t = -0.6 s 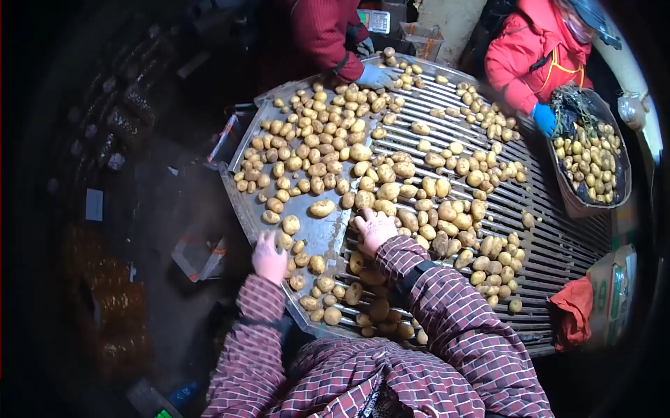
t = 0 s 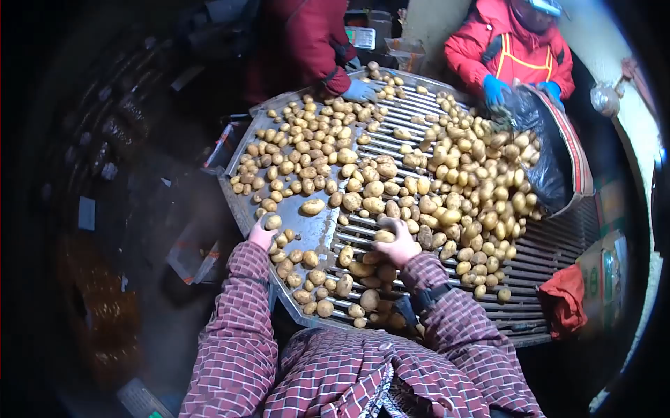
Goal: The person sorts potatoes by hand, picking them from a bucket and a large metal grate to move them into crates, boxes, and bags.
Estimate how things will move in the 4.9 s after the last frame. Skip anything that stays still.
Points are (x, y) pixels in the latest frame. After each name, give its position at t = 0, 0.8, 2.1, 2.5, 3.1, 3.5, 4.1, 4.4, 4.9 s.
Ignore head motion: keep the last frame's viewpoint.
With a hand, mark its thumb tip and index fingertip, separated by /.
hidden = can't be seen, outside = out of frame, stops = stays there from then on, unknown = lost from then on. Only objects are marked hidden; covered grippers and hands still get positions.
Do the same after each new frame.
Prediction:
handful of yellow-brown potatoes: (384, 236) (382, 274) (233, 342) hidden hidden hidden hidden hidden hidden
handful of yellow potatoes: hidden hidden hidden hidden hidden hidden hidden (311, 256) (316, 203)
left hand: (277, 231)/(274, 214) (251, 312)/(249, 303) (212, 344)/(226, 329) (221, 377)/(226, 373) (229, 318)/(229, 311) (306, 298)/(300, 275) (321, 272)/(316, 246) (313, 260)/(311, 246) (316, 209)/(309, 196)
right hand: (377, 245)/(384, 222) (382, 264)/(368, 258) (278, 339)/(259, 313) (302, 320)/(293, 305) (341, 316)/(333, 299) (393, 332)/(393, 310) (386, 253)/(386, 238) (347, 202)/(349, 182) (380, 194)/(379, 177)

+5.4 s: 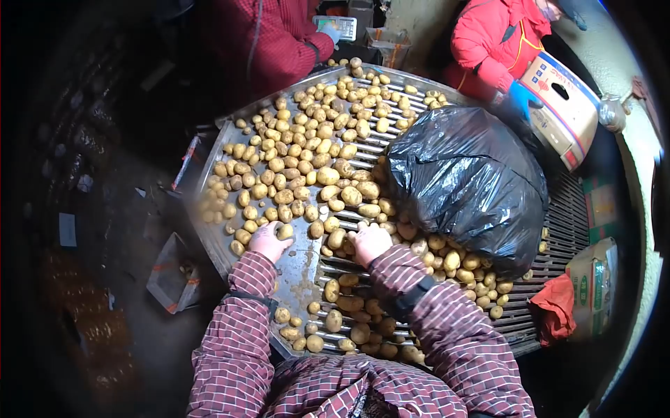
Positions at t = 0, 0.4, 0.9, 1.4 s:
handful of yellow potatoes: (284, 232) (335, 241) (283, 300) (212, 397)
handful of large yellow potatoes: (351, 242) (354, 243) (310, 279) (267, 357)
left hand: (293, 244)/(280, 225) (340, 249)/(334, 233) (271, 285)/(294, 282) (197, 401)/(208, 386)
right hand: (356, 242)/(357, 234) (353, 252)/(350, 231) (318, 288)/(308, 275) (266, 337)/(253, 349)

